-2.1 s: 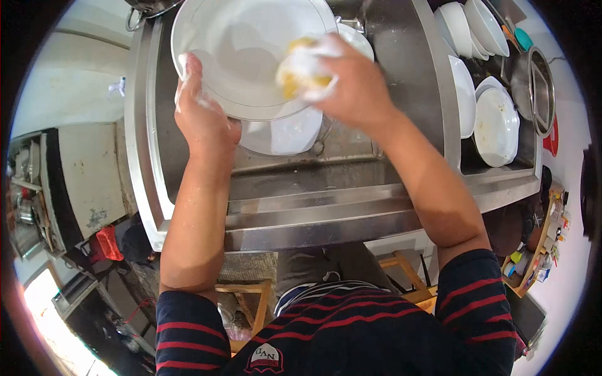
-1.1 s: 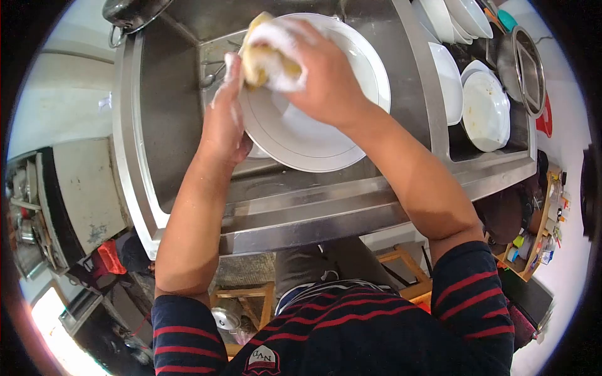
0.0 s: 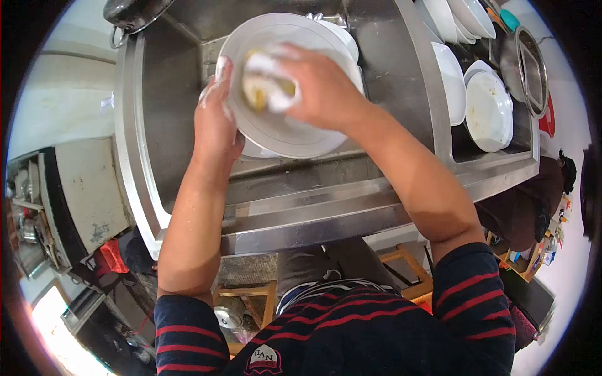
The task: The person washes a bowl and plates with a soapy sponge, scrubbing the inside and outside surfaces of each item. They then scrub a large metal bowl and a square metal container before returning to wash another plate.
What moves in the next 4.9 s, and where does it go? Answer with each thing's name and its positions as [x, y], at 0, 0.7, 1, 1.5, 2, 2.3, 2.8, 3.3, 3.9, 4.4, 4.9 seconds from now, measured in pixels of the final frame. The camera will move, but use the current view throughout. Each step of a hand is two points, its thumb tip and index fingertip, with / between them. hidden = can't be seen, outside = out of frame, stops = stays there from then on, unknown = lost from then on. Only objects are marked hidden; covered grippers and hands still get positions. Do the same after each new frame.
yellow soapy sponge: [265, 85] [294, 81] [297, 78] [315, 30] [321, 26] [317, 29] [371, 2] [359, 20] [339, 20] [324, 23] [317, 27]
round white deep plate: [290, 85] [254, 70] [248, 70] [259, 76] [308, 56] [315, 45] [326, 36] stops
left hand: [223, 60]/[245, 58] [200, 59]/[217, 57] [187, 58]/[203, 59] [227, 80]/[224, 73] [286, 48]/[284, 48] [281, 56]/[278, 55] [315, 52]/[308, 55] [490, 81]/[485, 63] [486, 85]/[477, 78] [497, 90]/[491, 88] [495, 88]/[491, 93]
right hand: [271, 95]/[264, 64] [303, 87]/[305, 71] [299, 96]/[293, 67] [315, 52]/[324, 20] [322, 55]/[328, 26] [319, 56]/[324, 29] [365, 15]/[382, 1] [370, 17]/[358, 22] [349, 26]/[328, 12] [343, 26]/[325, 17] [340, 31]/[331, 26]

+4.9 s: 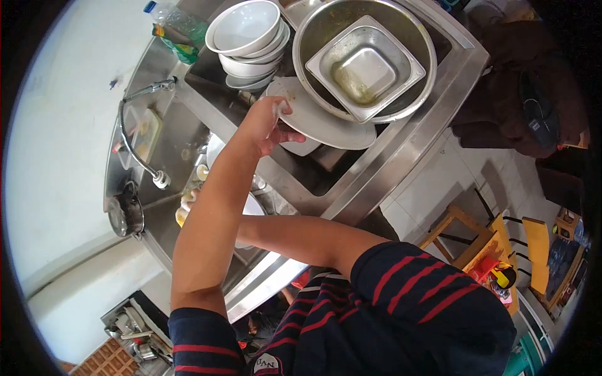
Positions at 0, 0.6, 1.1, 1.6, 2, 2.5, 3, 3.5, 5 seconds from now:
yellow soapy sponge: [183, 211] hidden hidden [198, 189] [206, 239] [192, 180] [207, 196] [197, 245] [186, 223]
round white deep plate: [320, 118] [275, 172] [186, 240] [197, 243] [203, 229] [211, 223] [210, 225] [187, 224] [210, 227]
left hand: [289, 101]/[297, 103] [228, 165]/[241, 168] [162, 263]/[169, 248] [175, 255]/[184, 242] [178, 234]/[188, 221] [182, 230]/[194, 217] [184, 232]/[190, 221] [176, 237]/[175, 227] [183, 231]/[186, 216]
right hand: [194, 194]/[188, 200] [190, 226]/[189, 220] [204, 203]/[201, 198] [191, 193]/[191, 174] [215, 242]/[199, 238] [197, 181]/[185, 168] [210, 197]/[199, 189] [196, 249]/[189, 235] [190, 228]/[182, 214]

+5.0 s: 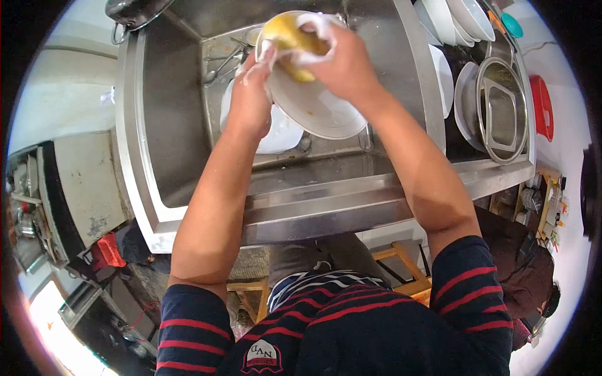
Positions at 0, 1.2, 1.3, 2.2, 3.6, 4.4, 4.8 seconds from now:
yellow soapy sponge: [292, 43] [300, 96] [277, 75] [298, 37] [306, 52] [269, 90] [323, 15]
round white deep plate: [315, 83] [279, 61] [297, 64] [318, 89] [311, 82] [291, 58] [304, 64]
left hand: [264, 48]/[273, 42] [233, 41]/[243, 41] [244, 41]/[254, 42] [269, 48]/[283, 50] [256, 40]/[273, 48] [230, 43]/[245, 48] [227, 37]/[248, 51]
right hand: [290, 54]/[300, 28] [304, 101]/[300, 77] [288, 86]/[286, 60] [295, 58]/[298, 30] [313, 62]/[309, 38] [277, 112]/[267, 70] [318, 39]/[314, 13]

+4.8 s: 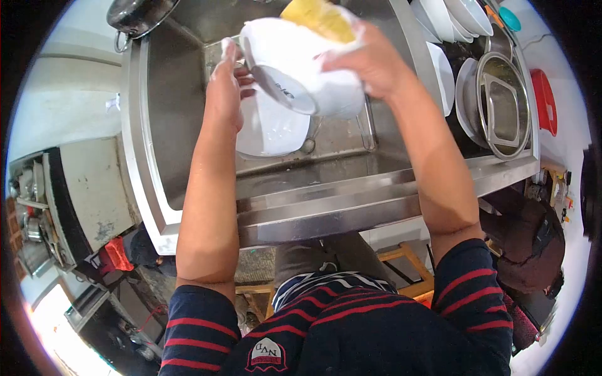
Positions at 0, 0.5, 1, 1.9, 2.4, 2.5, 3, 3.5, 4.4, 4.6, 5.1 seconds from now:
yellow soapy sponge: [318, 19] [358, 7] [341, 16] [308, 38] [324, 29] [302, 34] [309, 27] [288, 83] [216, 38] [204, 79] [318, 16]
round white deep plate: [303, 68] [300, 66] [307, 78] [283, 73] [290, 73] [288, 76] [296, 82] [297, 83] [253, 102] [246, 122] [248, 124]
left hand: [227, 44]/[249, 56] [249, 50]/[257, 40] [295, 64]/[296, 57] [251, 51]/[252, 47] [269, 55]/[274, 51] [272, 59]/[277, 54] [275, 53]/[289, 59] [255, 47]/[276, 55] [178, 87]/[204, 78] [178, 105]/[203, 97] [185, 150]/[201, 135]
right hand: [314, 43]/[309, 17] [346, 11]/outside [333, 23]/[347, 9] [304, 52]/[317, 28] [317, 36]/[328, 8] [301, 47]/[304, 9] [304, 31]/outside [297, 106]/[290, 64] [238, 78]/[222, 11] [226, 146]/[169, 85] [304, 26]/[316, 7]

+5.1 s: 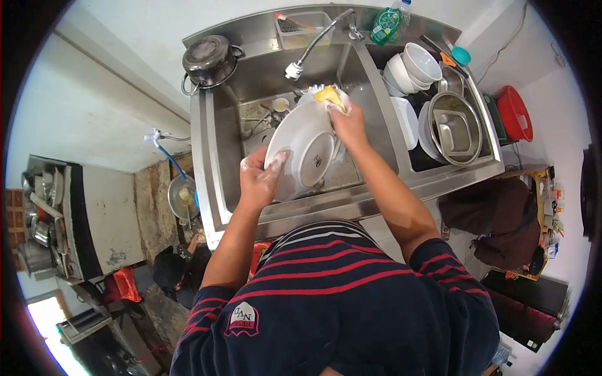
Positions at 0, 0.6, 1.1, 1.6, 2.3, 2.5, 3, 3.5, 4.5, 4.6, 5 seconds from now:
yellow soapy sponge: [330, 98] [283, 157] [277, 142] [324, 104] [328, 128] [322, 102] [316, 95] [329, 151] [282, 167] [270, 156] [302, 160]
round white deep plate: [303, 149] [283, 136] [291, 138] [280, 136] [280, 135] [300, 148] [293, 147] [285, 125] [283, 143] [294, 149] [285, 146]
left hand: [283, 152]/[286, 148] [250, 129]/[260, 129] [258, 130]/[269, 128] [241, 128]/[252, 124] [235, 124]/[244, 120] [265, 129]/[274, 128] [266, 139]/[272, 137] [253, 129]/[258, 124] [242, 136]/[260, 126] [250, 137]/[266, 130] [247, 142]/[259, 136]
right hand: [325, 104]/[329, 92] [296, 173]/[282, 154] [284, 163]/[270, 138] [319, 109]/[324, 99] [325, 141]/[328, 119] [324, 106]/[329, 90] [314, 104]/[316, 88] [329, 141]/[320, 144] [289, 178]/[281, 160] [279, 165]/[272, 148] [315, 162]/[309, 147]

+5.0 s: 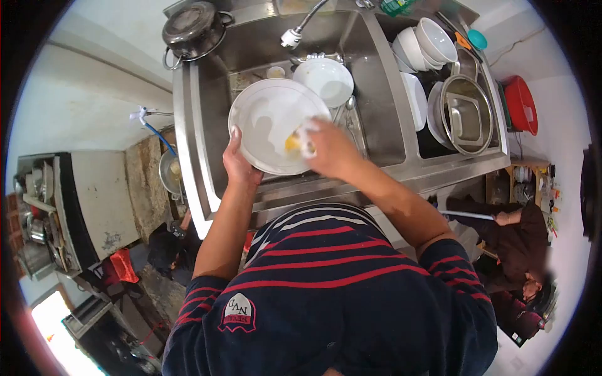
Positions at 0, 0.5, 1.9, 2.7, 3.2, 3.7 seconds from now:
yellow soapy sponge: [299, 142] [364, 124] [385, 119] [421, 137] [415, 140] [428, 140]
round white deep plate: [279, 126] [289, 99] [347, 79] stops
large round metal bowl: [467, 115] [467, 115] [467, 115] [461, 116] [471, 115] [510, 146]
square metal container: [465, 119] [465, 119] [465, 119] [459, 120] [470, 122] [509, 151]
left hand: [236, 124]/[250, 114] [267, 95]/[265, 91] [315, 79]/[314, 77] [451, 96]/[440, 86] [458, 90]/[454, 88] [508, 126]/[505, 125]
right hand: [314, 145]/[307, 128] [364, 125]/[370, 111] [387, 122]/[390, 108] [427, 132]/[415, 125] [421, 134]/[407, 130] [434, 137]/[421, 132]

